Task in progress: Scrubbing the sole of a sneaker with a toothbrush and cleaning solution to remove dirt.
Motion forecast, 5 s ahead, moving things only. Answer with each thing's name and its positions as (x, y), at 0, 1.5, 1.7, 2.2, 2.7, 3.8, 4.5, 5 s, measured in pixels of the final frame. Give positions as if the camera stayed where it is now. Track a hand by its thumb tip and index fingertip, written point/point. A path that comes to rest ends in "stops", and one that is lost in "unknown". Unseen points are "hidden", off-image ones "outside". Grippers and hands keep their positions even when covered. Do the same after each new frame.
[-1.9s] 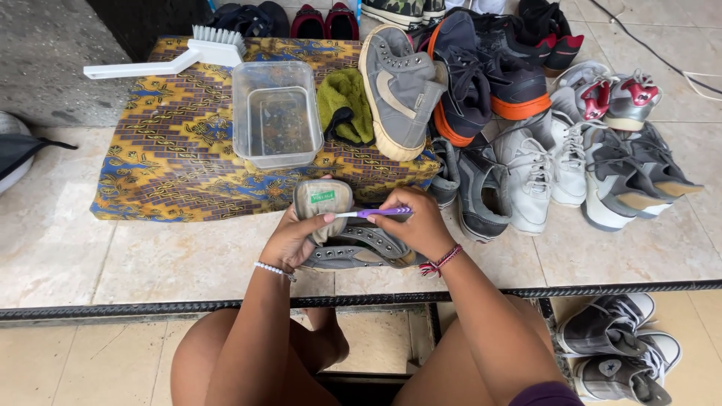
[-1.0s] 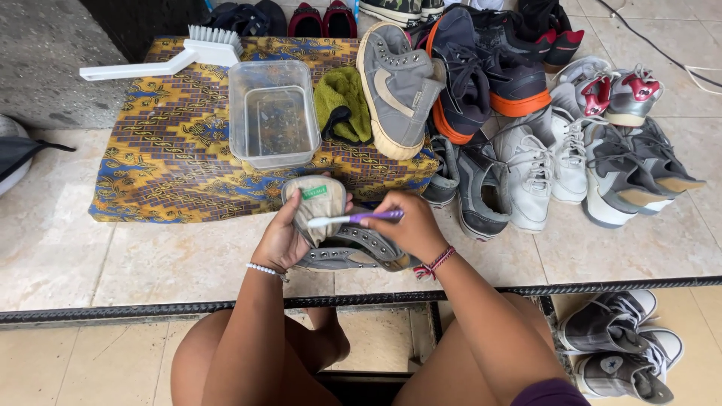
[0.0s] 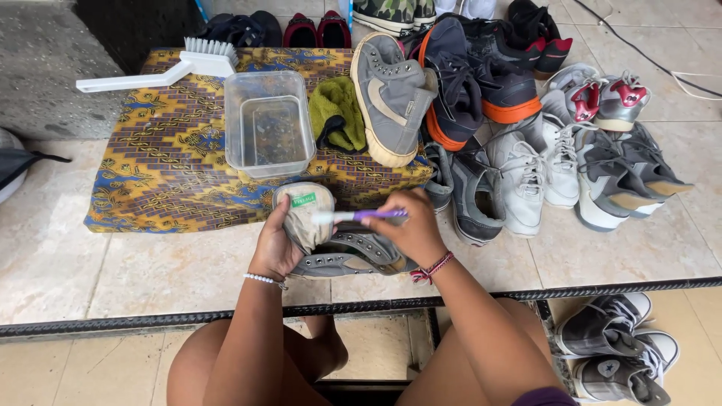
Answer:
purple and white toothbrush: (359, 215) (347, 206) (340, 230) (350, 221) (343, 238) (347, 218) (339, 236) (349, 213)
left hand: (286, 194)/(320, 194) (308, 204)/(329, 204) stops
right hand: (368, 223)/(380, 217) (366, 219)/(359, 210) (360, 230)/(354, 224) (361, 225)/(374, 228) (353, 239)/(364, 239) (357, 224)/(371, 227) (351, 240)/(364, 238) (365, 218)/(369, 207)

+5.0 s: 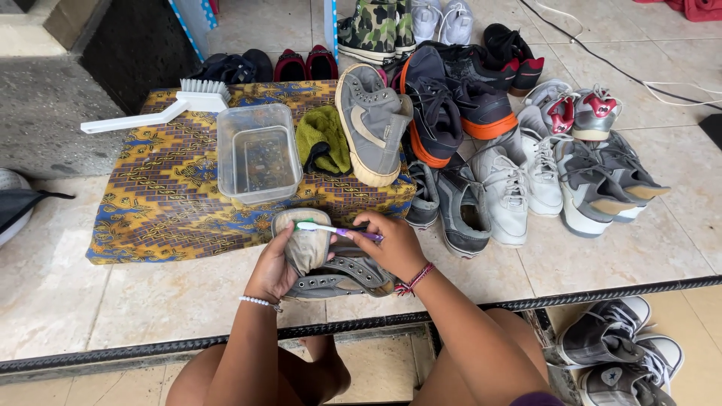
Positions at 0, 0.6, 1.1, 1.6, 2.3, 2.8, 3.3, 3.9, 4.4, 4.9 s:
purple and white toothbrush: (338, 231) (337, 236) (335, 250) (345, 231) (341, 243) (337, 254) (342, 240) (344, 235) (339, 253) (342, 241)
left hand: (297, 221)/(318, 221) (297, 220)/(318, 221) (302, 219)/(324, 222) (302, 215)/(329, 222) (301, 216)/(328, 225) (300, 218)/(322, 226) (298, 215)/(327, 223) (277, 213)/(316, 216) (288, 220)/(316, 225) (287, 217)/(315, 217)
right hand: (354, 236)/(357, 225) (350, 242)/(352, 237) (347, 253)/(350, 248) (357, 239)/(362, 234) (352, 250)/(361, 246) (348, 256)/(355, 257) (354, 247)/(365, 246) (356, 242)/(365, 241) (350, 254)/(358, 254) (357, 244)/(363, 241)

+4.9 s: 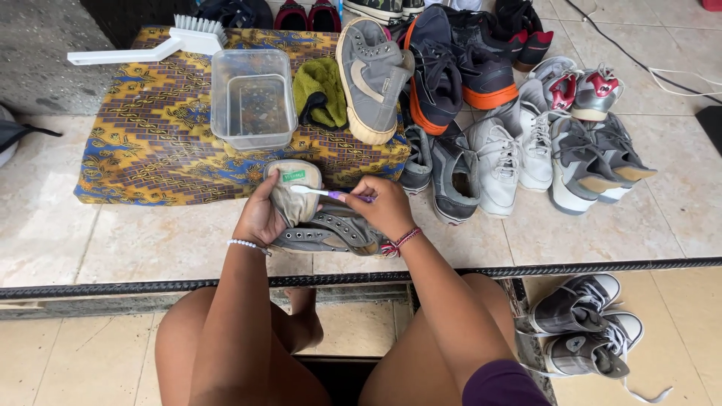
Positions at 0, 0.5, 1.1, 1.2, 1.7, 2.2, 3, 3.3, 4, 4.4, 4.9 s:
purple and white toothbrush: (332, 194) (330, 195) (332, 193) (331, 193) (339, 179) (337, 179) (330, 186) (337, 177) (327, 196) (329, 188) (330, 185)
left hand: (278, 165)/(305, 169) (272, 166)/(304, 170) (279, 171)/(305, 174) (282, 170)/(306, 172) (290, 173)/(300, 174) (302, 187)/(304, 174) (317, 202)/(318, 190) (315, 199)/(315, 189) (281, 180)/(284, 173) (284, 179)/(288, 173) (287, 177)/(291, 171)

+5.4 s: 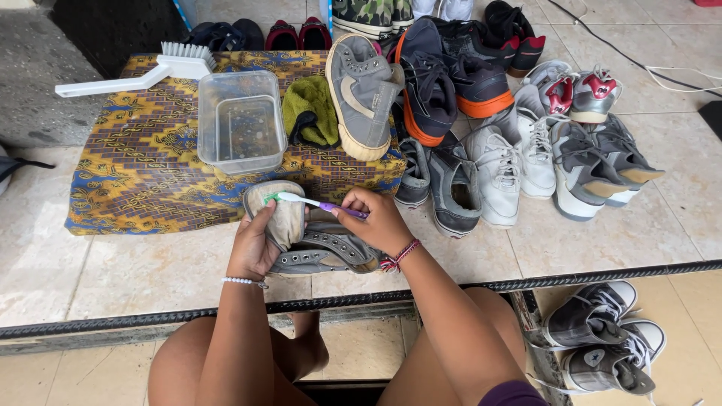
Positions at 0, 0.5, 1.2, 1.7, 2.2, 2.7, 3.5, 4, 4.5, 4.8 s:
purple and white toothbrush: (323, 205) (322, 205) (322, 209) (322, 204) (319, 209) (317, 208) (314, 220) (311, 228) (313, 221) (319, 206)
left hand: (278, 200)/(281, 192) (278, 202)/(282, 193) (271, 199)/(279, 192) (274, 198)/(281, 191) (270, 194)/(282, 190) (272, 192)/(288, 191) (263, 190)/(287, 190) stops
right hand: (338, 213)/(343, 209) (338, 213)/(343, 209) (338, 215)/(341, 211) (337, 211)/(342, 208) (336, 218)/(341, 213) (334, 216)/(338, 215) (328, 225)/(336, 224) (328, 231)/(333, 227) (328, 226)/(333, 223) (334, 215)/(340, 210)

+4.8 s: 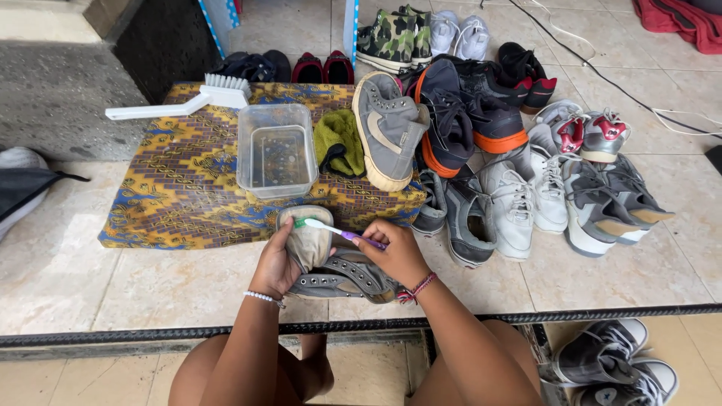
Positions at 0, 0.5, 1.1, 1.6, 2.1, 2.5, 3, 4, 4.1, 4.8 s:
purple and white toothbrush: (344, 233) (343, 237) (347, 231) (337, 248) (350, 227) (344, 236) (347, 232) (346, 232) (342, 236) (349, 228)
left hand: (292, 215)/(313, 216) (295, 217)/(313, 219) (295, 218)/(314, 219) (297, 221)/(313, 221) (300, 221)/(313, 220) (301, 222)/(312, 219) (308, 222)/(312, 218) (310, 226)/(314, 219) (304, 222)/(312, 219) (299, 220)/(310, 219)
right hand: (358, 243)/(364, 239) (357, 243)/(360, 240) (361, 238)/(363, 236) (351, 251)/(353, 245) (362, 232)/(368, 224) (356, 242)/(361, 239) (358, 236)/(362, 229) (358, 236)/(362, 229) (355, 243)/(360, 238) (360, 238)/(367, 231)

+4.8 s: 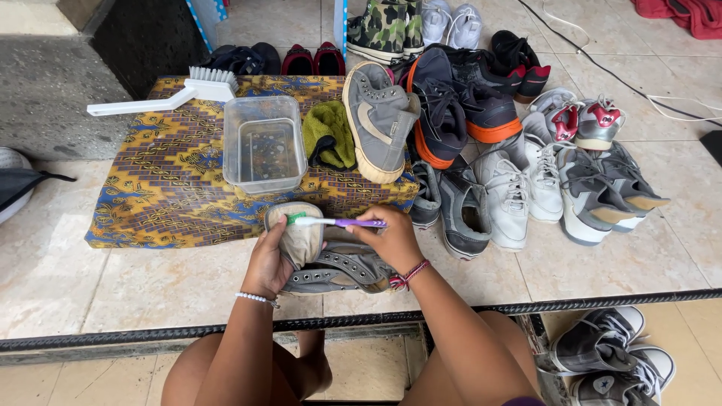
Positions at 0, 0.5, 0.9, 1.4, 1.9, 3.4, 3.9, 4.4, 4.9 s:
purple and white toothbrush: (340, 222) (328, 239) (335, 222) (334, 254) (292, 167) (351, 238) (355, 224) (332, 251) (356, 235)
grey laceless high-top sneaker: (327, 266) (327, 268) (328, 265) (323, 268) (321, 253) (338, 255) stops
left hand: (288, 214)/(300, 213) (296, 223)/(312, 211) (321, 274)/(329, 260) (308, 235)/(332, 240) (329, 228)/(347, 216) (342, 246)/(341, 223) (328, 247)/(332, 225) (334, 250)/(330, 223) (334, 250)/(332, 232)
right hand: (351, 231)/(358, 224) (336, 246)/(340, 222) (341, 227)/(340, 221) (342, 247)/(334, 250) (321, 176)/(301, 166) (365, 241)/(362, 235) (372, 227)/(368, 223) (346, 253)/(341, 249) (366, 236)/(378, 233)

